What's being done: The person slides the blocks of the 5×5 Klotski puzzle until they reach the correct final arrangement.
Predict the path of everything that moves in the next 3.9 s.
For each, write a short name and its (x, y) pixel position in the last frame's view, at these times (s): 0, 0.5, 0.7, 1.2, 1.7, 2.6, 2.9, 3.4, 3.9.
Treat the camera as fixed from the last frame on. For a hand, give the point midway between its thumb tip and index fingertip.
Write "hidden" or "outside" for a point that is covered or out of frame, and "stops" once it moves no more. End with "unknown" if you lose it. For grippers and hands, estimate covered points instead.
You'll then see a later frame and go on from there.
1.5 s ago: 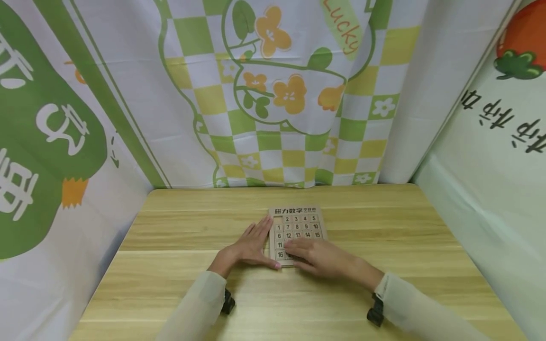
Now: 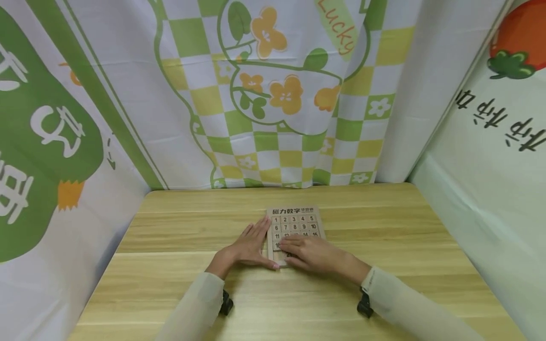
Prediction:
right hand: (286, 252) (287, 252) (292, 251) (313, 252) (295, 257) (290, 257) (305, 257) (324, 260) (322, 263)

